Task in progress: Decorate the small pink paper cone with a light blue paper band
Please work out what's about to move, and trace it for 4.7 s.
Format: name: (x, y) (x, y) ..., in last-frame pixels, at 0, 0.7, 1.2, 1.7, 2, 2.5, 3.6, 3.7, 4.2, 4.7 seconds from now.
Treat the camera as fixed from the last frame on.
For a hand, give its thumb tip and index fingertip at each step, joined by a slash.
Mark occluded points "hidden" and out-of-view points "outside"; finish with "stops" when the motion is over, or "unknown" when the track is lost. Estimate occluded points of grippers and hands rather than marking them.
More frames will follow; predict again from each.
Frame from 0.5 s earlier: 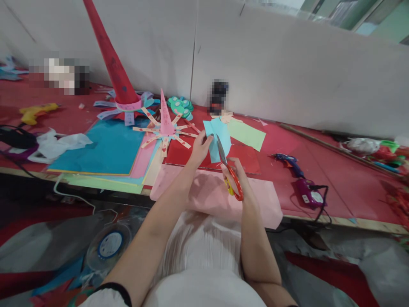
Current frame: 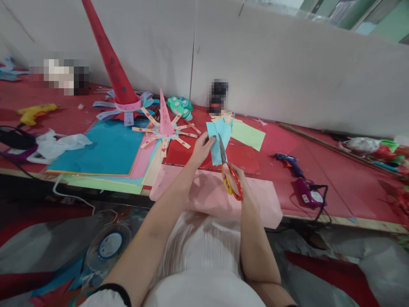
right hand: (221, 164)/(223, 173) (224, 165)/(224, 171) (222, 164)/(221, 166) stops

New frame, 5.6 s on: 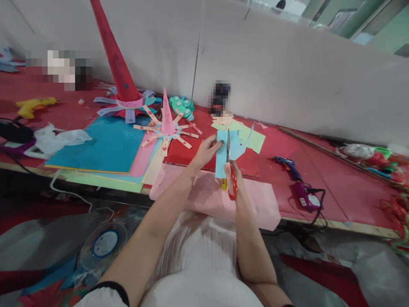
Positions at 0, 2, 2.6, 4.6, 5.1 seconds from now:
red and yellow handled scissors: (230, 172) hidden (227, 173) hidden (234, 164)
left hand: (225, 141)/(218, 146) (221, 139)/(222, 141) (221, 140)/(220, 144) (218, 140)/(217, 143) (214, 137)/(216, 138)

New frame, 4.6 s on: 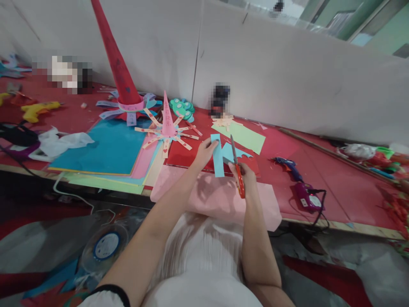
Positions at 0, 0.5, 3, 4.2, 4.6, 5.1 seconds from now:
red and yellow handled scissors: hidden (234, 165) (215, 169) stops
light blue paper sheet with scalloped cutout: (231, 153) (231, 153) (258, 144) stops
light blue paper strip: (217, 156) (218, 152) (216, 155) (209, 145) (211, 145) (216, 148)
left hand: (218, 141)/(217, 144) (214, 138)/(216, 140) (216, 144)/(213, 148) (210, 141)/(210, 141) (205, 136)/(207, 137) (217, 145)/(214, 151)

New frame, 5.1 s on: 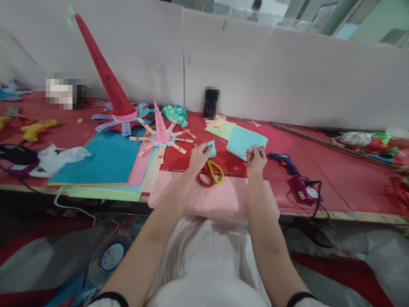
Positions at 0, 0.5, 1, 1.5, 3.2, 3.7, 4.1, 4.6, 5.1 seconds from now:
light blue paper sheet with scalloped cutout: (246, 142) (246, 143) (246, 143) (246, 142) (218, 151) (220, 155) (231, 144) (230, 143) (223, 143)
light blue paper strip: (210, 149) (214, 153) (207, 149) (203, 143) hidden hidden hidden hidden hidden
left hand: (211, 146)/(208, 153) (205, 142)/(205, 146) (199, 141)/(200, 144) (200, 140)/(200, 146) (203, 139)/(205, 138) (211, 148)/(211, 138) (217, 151)/(215, 147) (215, 146)/(213, 146) (207, 146)/(205, 145)
right hand: (255, 142)/(255, 150) (254, 143)/(255, 149) (255, 142)/(255, 149) (254, 143)/(255, 149) (233, 153)/(230, 148) (228, 153)/(226, 156) (235, 148)/(237, 149) (244, 143)/(239, 153) unknown

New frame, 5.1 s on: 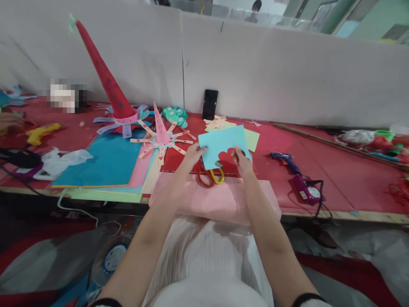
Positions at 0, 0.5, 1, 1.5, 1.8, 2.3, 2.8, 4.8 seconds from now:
light blue paper sheet with scalloped cutout: (223, 144) (207, 150) (206, 146) (207, 143) (206, 143) (207, 141) (212, 140) (206, 140)
left hand: (207, 148)/(206, 146) (193, 148)/(190, 151) (193, 147)/(191, 148) (192, 148)/(191, 149) (190, 148)/(190, 150) (192, 146)/(192, 149) (194, 148)/(195, 147) unknown

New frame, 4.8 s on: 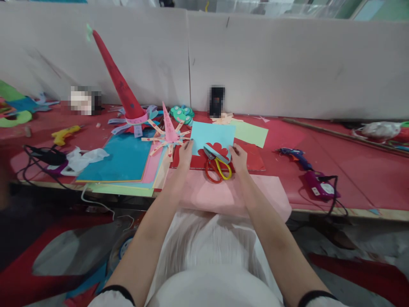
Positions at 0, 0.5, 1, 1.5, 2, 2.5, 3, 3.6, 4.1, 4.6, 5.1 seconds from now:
light blue paper sheet with scalloped cutout: (213, 136) (216, 139) (218, 138) (223, 136) (217, 141) (215, 143) (214, 142) (214, 138) (216, 138) (219, 133) (219, 134)
right hand: (229, 146)/(228, 149) (224, 149)/(222, 149) (228, 146)/(226, 146) (233, 144)/(234, 145) (221, 151)/(221, 151) (220, 152)/(219, 153) (223, 151)/(223, 151) (229, 148)/(228, 148) (231, 144)/(231, 146) (235, 143)/(234, 146) (236, 145)/(235, 145)

